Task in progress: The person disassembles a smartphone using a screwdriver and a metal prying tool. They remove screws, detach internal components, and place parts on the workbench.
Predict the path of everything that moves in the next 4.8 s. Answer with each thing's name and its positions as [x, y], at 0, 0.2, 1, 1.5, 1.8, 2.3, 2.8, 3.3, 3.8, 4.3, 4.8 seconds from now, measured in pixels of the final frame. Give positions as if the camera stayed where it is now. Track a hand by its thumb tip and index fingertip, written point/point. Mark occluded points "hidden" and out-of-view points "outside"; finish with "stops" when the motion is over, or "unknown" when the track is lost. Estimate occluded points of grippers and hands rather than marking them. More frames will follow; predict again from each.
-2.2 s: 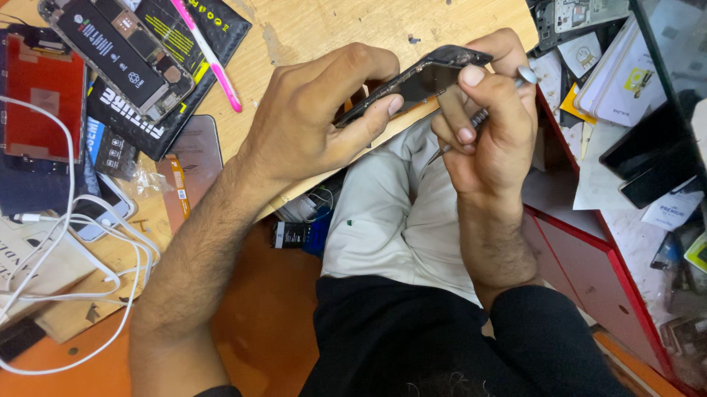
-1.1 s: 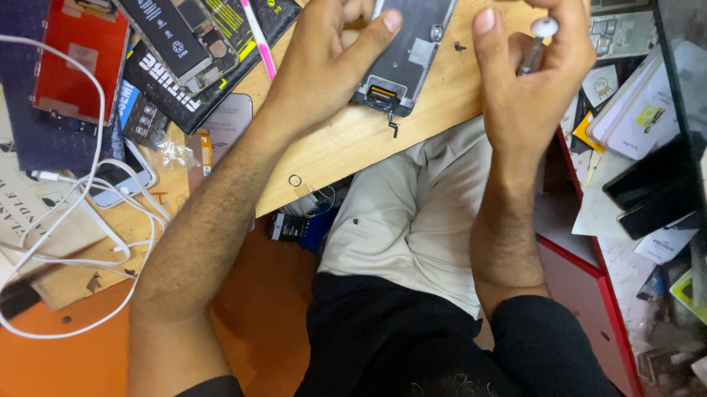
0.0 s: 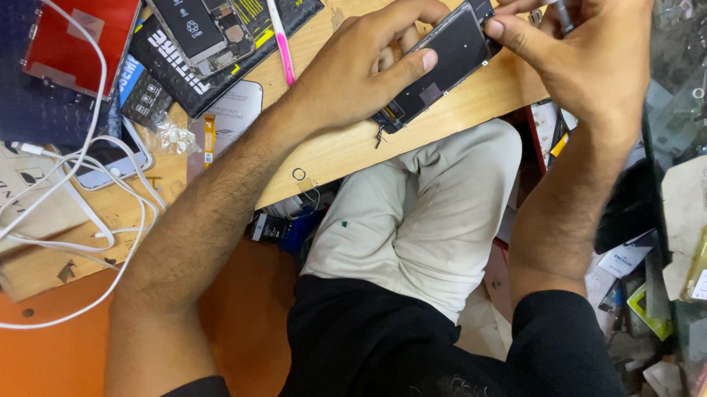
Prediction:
black phone screen assembly: [440, 64] [440, 67] [436, 71] [395, 58] [397, 67] [406, 70] [413, 68] [406, 71] [402, 75] [401, 77] [402, 81]
silver precision screwdriver: [563, 17] [559, 18] [557, 29] [554, 27] [511, 63] [539, 51] [521, 39] [519, 47] [497, 53] [491, 57] [515, 65]
tiny black phone part: [469, 57] [469, 57] [469, 57] [469, 57] [479, 50] [493, 41] [479, 24] [464, 29] hidden hidden hidden
left hand: [427, 60]/[445, 21] [424, 60]/[448, 21] [423, 63]/[438, 29] [388, 38]/[366, 35] [395, 46]/[379, 34] [398, 54]/[403, 24] [404, 55]/outside [422, 8]/outside [424, 12]/[410, 5] [425, 14]/[385, 34] [430, 25]/[401, 44]
right hand: [501, 26]/[510, 6] [500, 36]/[513, 12] [502, 43]/[511, 31] [501, 50]/[509, 32] [477, 68]/[487, 58] [501, 37]/[517, 18] [492, 20]/[493, 12] [482, 25]/[493, 12] [452, 23]/[461, 11] [450, 24]/[457, 16] [465, 36]/[468, 28]

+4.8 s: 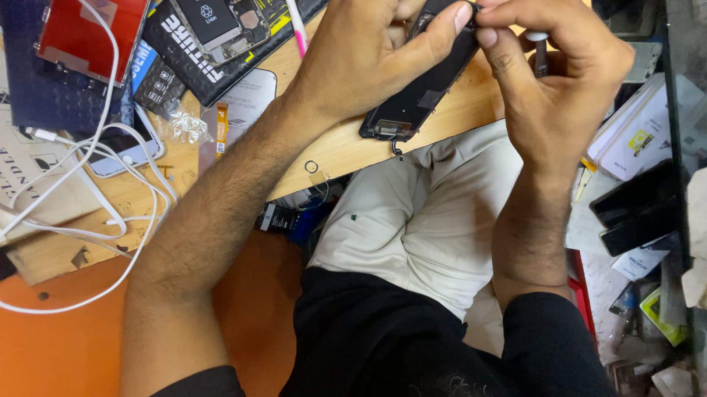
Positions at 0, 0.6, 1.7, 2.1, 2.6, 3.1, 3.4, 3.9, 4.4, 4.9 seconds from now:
black phone screen assembly: [421, 75] [421, 84] [419, 87] [414, 91] [412, 92] stops
silver precision screwdriver: [541, 62] [561, 39] [550, 33] [535, 34] [522, 34] [517, 33] [518, 32] stops
tiny black phone part: hidden hidden [466, 41] [460, 45] [458, 49] [454, 50] hidden hidden hidden hidden
left hand: [454, 16]/[421, 36] [454, 30]/[425, 42] [454, 29]/[443, 22] [449, 34]/[441, 26] [449, 35]/[440, 24] [444, 36]/[430, 22] [446, 47]/[437, 32] [447, 54]/[442, 33] [440, 40]/[446, 44] [440, 41]/[448, 44]
right hand: [490, 29]/[494, 21] [502, 48]/[516, 26] [478, 50]/[489, 36] [471, 52]/[480, 35] [469, 49]/[475, 34] [479, 57]/[481, 42] [480, 57]/[481, 42] [461, 56]/[476, 36] [469, 59]/[477, 40] [468, 63]/[477, 46]

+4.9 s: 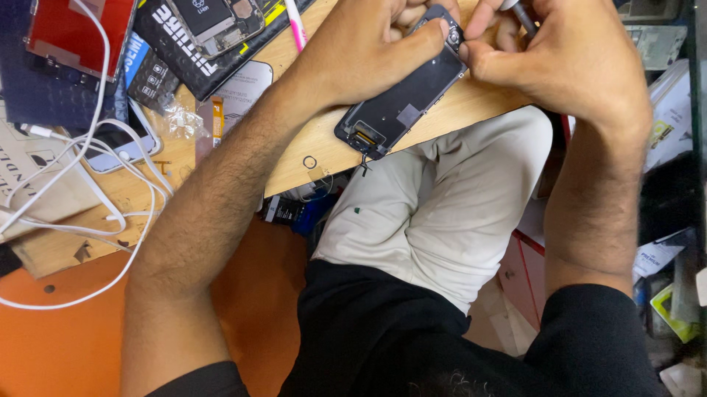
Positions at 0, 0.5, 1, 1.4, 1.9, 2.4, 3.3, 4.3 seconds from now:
black phone screen assembly: [402, 86] [400, 87] [441, 76] [454, 81] stops
silver precision screwdriver: [525, 22] [522, 25] [536, 57] [676, 8] hidden hidden [545, 46] [534, 57]
left hand: [439, 28]/[448, 31] [442, 33]/[436, 39] [447, 113]/[471, 9] [442, 115]/[477, 35] outside outside [446, 58]/[448, 45] [437, 69]/[445, 58]
right hand: [468, 51]/[477, 34] [467, 52]/[477, 34] [473, 66]/[496, 47] outside unknown

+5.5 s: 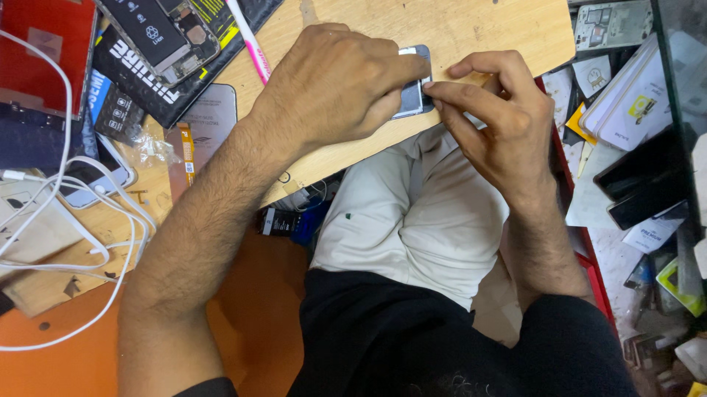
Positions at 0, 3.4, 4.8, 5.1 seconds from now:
left hand: [393, 83]/[410, 71] [410, 25]/[394, 17] [419, 37]/[408, 24] [416, 53]/[409, 24]
right hand: [440, 99]/[437, 88] outside [486, 8]/outside [524, 12]/outside

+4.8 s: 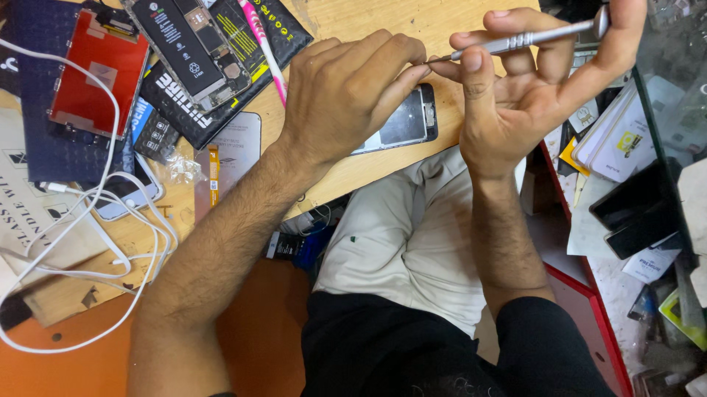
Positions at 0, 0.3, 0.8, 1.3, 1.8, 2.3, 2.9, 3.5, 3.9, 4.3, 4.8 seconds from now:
silver precision screwdriver: [519, 41] [545, 36] [494, 72] [484, 75] [459, 67] [457, 73] [473, 74] outside outside outside [535, 34]
left hand: [420, 73]/[411, 62] [418, 85]/[411, 62] [413, 143]/[404, 125] [410, 139]/[407, 124] [411, 142]/[416, 123] [413, 142]/[406, 132] [412, 140]/[412, 132] [423, 136]/[438, 85] [425, 138]/[441, 78] [434, 77]/[423, 61] [449, 88]/[440, 70]
right hand: [477, 48]/[611, 30] [509, 51]/[662, 34] [464, 82]/[572, 49] [451, 85]/[551, 36] [437, 89]/[489, 38] [426, 82]/[464, 21] [444, 86]/[467, 34] outside outside [539, 1]/outside [513, 47]/outside

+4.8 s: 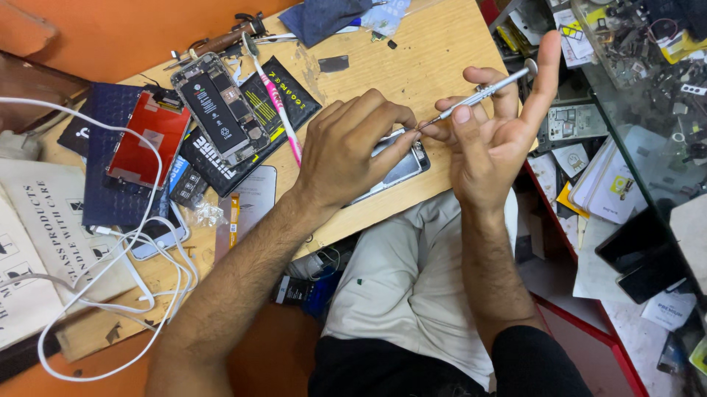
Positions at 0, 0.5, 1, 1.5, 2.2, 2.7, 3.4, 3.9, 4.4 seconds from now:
silver precision screwdriver: [477, 97] [483, 114] [505, 116] [457, 127] [448, 134] [434, 136] [425, 136] [454, 72] [297, 57]
left hand: [415, 139]/[405, 126] [419, 145]/[406, 134] [410, 150]/[406, 113] [402, 149]/[396, 139] [399, 151]/[389, 135] [396, 150]/[388, 132] [397, 152]/[389, 134] [393, 151]/[385, 136] [398, 138]/[379, 139]
right hand: [459, 108]/[554, 56] [454, 123]/[565, 89] [473, 122]/[592, 110] [433, 139]/[501, 98] [421, 145]/[477, 107] [417, 139]/[454, 107] [419, 136]/[428, 112] [427, 82]/[456, 37] [328, 56]/[327, 43]

